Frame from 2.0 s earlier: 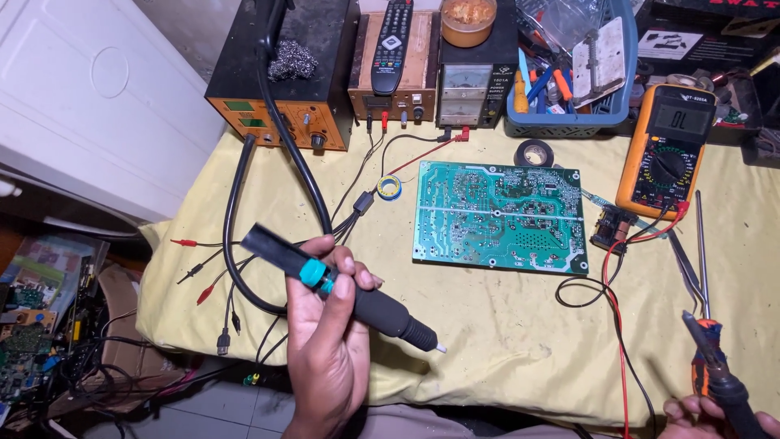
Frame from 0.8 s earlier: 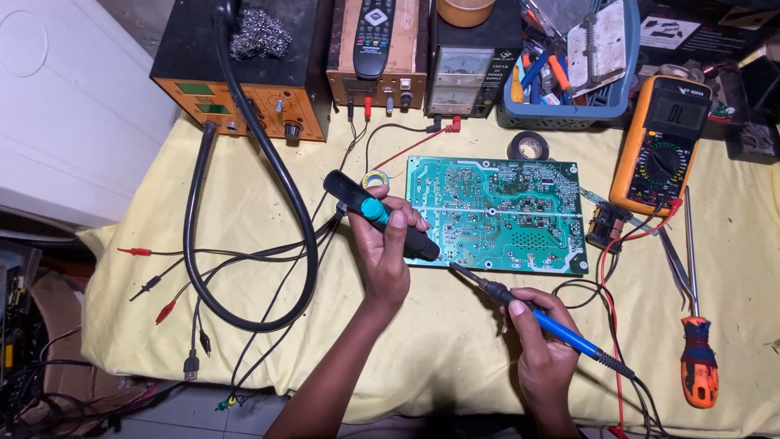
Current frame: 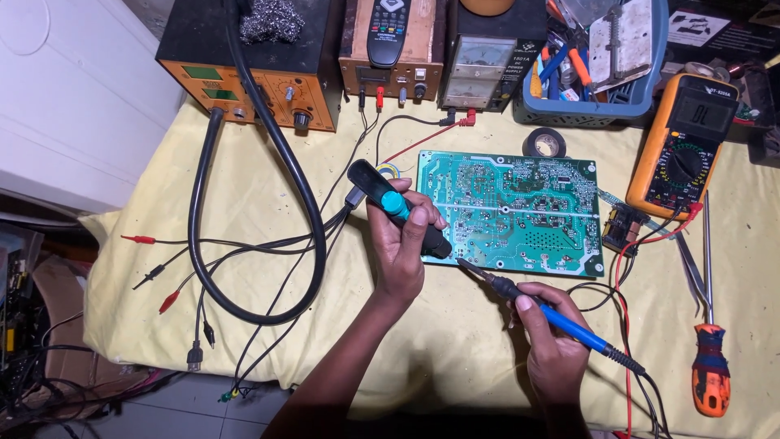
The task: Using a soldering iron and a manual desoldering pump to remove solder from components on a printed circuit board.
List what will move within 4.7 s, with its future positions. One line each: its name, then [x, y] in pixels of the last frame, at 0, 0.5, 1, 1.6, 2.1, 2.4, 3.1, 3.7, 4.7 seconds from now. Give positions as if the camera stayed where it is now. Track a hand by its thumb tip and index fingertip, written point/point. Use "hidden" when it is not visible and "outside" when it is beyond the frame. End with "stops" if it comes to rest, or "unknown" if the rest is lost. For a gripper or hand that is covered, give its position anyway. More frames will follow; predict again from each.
black and teal desoldering pump: [401, 210] [400, 209] [401, 209] [402, 208] [398, 209] [395, 207] [392, 207] [391, 214] [418, 213]
blue-handled soldering iron: [548, 315] [549, 312] [549, 310] [551, 308] [549, 305] [546, 308] [544, 310] [536, 313] [617, 357]
green printed circuit board: [508, 212] [508, 212] [508, 212] [508, 212] [508, 212] [508, 212] [508, 212] [516, 222] [517, 236]
left hand: [420, 211]/[409, 188] [419, 210]/[411, 188] [421, 211]/[412, 188] [423, 211]/[413, 189] [418, 210]/[410, 188] [416, 209]/[408, 188] [411, 208]/[403, 187] [408, 211]/[400, 189] [432, 226]/[413, 226]
right hand: [523, 299]/[523, 289] [522, 301]/[517, 288] [523, 300]/[519, 286] [523, 299]/[519, 286] [515, 293]/[513, 280] [512, 296]/[509, 283] [509, 299]/[508, 284] [501, 302]/[500, 283] [598, 346]/[612, 328]

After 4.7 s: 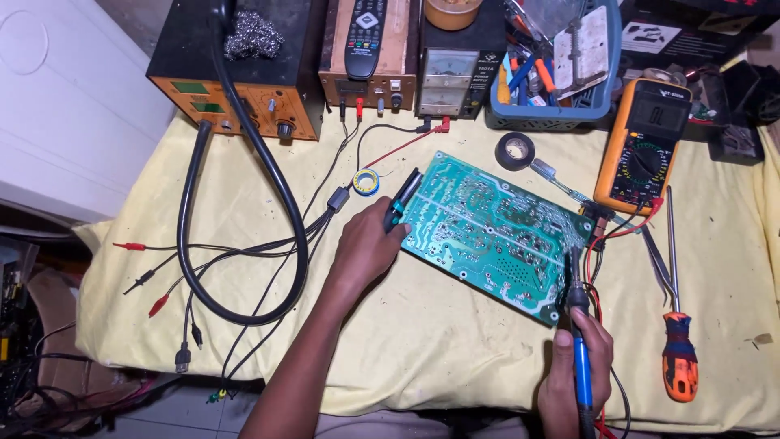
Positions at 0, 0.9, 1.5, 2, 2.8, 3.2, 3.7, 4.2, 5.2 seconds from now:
black and teal desoldering pump: [394, 213] [384, 255] [383, 254] [383, 252] [385, 252] [384, 253] [384, 253] [383, 254] [354, 218]
blue-handled soldering iron: [580, 341] [544, 318] [534, 308] stops
green printed circuit board: [494, 235] [489, 222] stops
left hand: [408, 226]/[390, 227] [413, 252]/[399, 252] [413, 252]/[399, 250] [413, 254]/[398, 251] [413, 253]/[402, 248] [413, 253]/[403, 247] [412, 253]/[402, 247] [412, 253]/[402, 246] [358, 212]/[358, 185]
right hand: [563, 333]/[575, 315] [518, 309]/[517, 289] [507, 300]/[500, 285] [506, 298]/[498, 283] [501, 299]/[492, 284] [502, 299]/[493, 283] [503, 300]/[496, 283] [499, 305]/[490, 286] [499, 302]/[489, 284]

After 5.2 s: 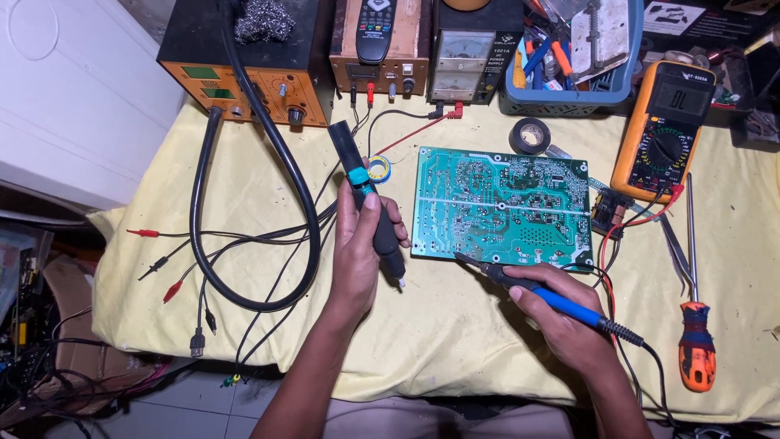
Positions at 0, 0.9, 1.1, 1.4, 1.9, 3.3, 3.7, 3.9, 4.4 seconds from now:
black and teal desoldering pump: [369, 205] [389, 191] [395, 192] [407, 196] [418, 197] [404, 352] [395, 274] [393, 263] [396, 260]
blue-handled soldering iron: [547, 296] [548, 297] [548, 298] [549, 299] [549, 298] [665, 377] [598, 365] [526, 334] [519, 324]
left hand: [374, 198]/[372, 171] [394, 186]/[400, 177] [402, 188]/[410, 187] [416, 195]/[424, 193] [431, 202]/[436, 197] [408, 355]/[426, 355] [429, 263]/[412, 264] [423, 252]/[415, 258] [423, 254]/[413, 256]
right hand: [515, 291]/[505, 273] [515, 291]/[504, 273] [515, 291]/[504, 273] [514, 292]/[504, 273] [516, 291]/[507, 274] [649, 373]/[639, 345] [570, 353]/[567, 330] [503, 327]/[499, 306] [494, 316]/[490, 296]

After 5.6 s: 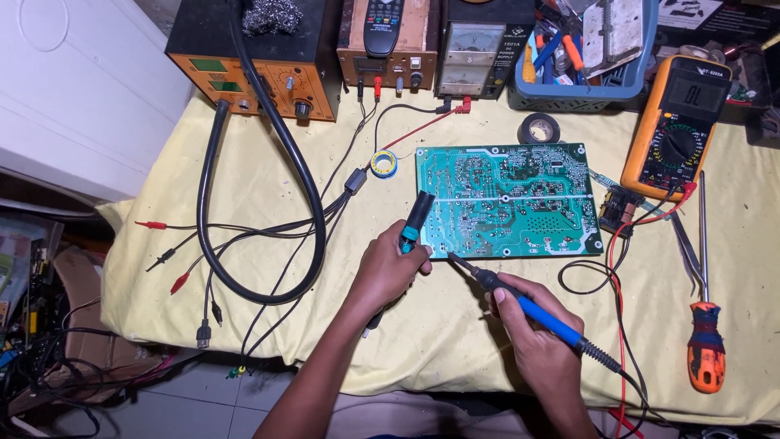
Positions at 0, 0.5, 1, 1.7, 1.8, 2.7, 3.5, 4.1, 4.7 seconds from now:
black and teal desoldering pump: [402, 251] [404, 250] [405, 249] [405, 248] [405, 248] [405, 249] [403, 249] [383, 245] [371, 191]
left hand: [425, 248]/[418, 251] [423, 249]/[417, 251] [424, 248]/[420, 250] [423, 248]/[421, 249] [423, 249]/[421, 249] [424, 248]/[424, 247] [423, 248]/[421, 248] [400, 237]/[392, 222] [373, 187]/[386, 178]

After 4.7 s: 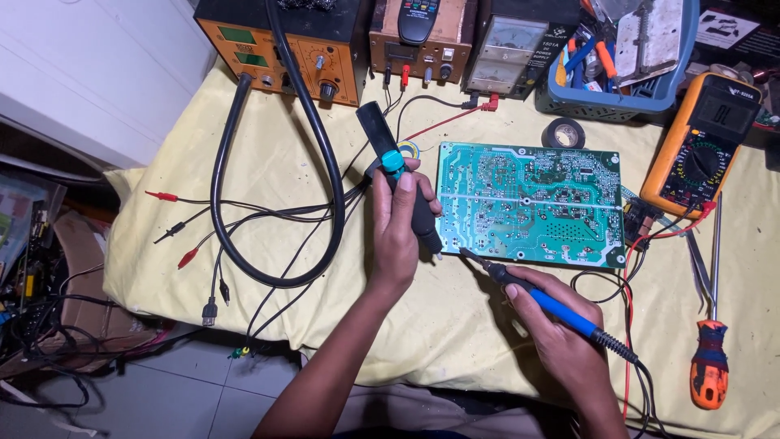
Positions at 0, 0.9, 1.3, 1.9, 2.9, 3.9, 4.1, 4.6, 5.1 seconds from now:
black and teal desoldering pump: [401, 180] [423, 191] [426, 199] [412, 329] [431, 362] [420, 271] [419, 269] stops
blue-handled soldering iron: [547, 304] [546, 303] [638, 326] [665, 362] [614, 363] [569, 320] [569, 318] [575, 312] [576, 313]
left hand: [404, 177]/[416, 168] [437, 198]/[441, 186] [438, 218]/[445, 178] [398, 325]/[431, 369] [427, 345]/[451, 380] [450, 260]/[440, 258] [448, 258]/[439, 258] [450, 259]/[444, 260] [448, 261]/[445, 262]
right hand: [512, 290]/[509, 272] [512, 290]/[508, 272] [609, 307]/[611, 283] [652, 348]/[649, 325] [589, 350]/[584, 326] [541, 306]/[537, 287] [540, 305]/[537, 285] [543, 299]/[539, 280] [545, 295]/[537, 281]

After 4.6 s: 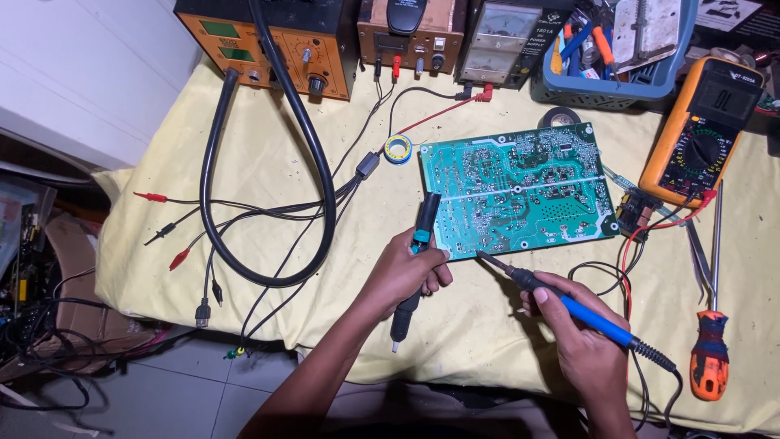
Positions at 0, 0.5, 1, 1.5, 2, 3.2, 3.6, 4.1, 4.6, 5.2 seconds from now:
black and teal desoldering pump: [414, 263] [417, 261] [417, 259] [417, 259] [417, 260] [416, 262] [403, 255] [383, 175] [424, 173] [433, 176]
left hand: [445, 254]/[439, 255] [443, 256]/[440, 257] [441, 256]/[441, 257] [440, 256]/[441, 255] [441, 255]/[441, 256] [443, 255]/[438, 256] [437, 239]/[425, 233] [395, 172]/[393, 143] [431, 172]/[438, 156] [441, 175]/[447, 160]

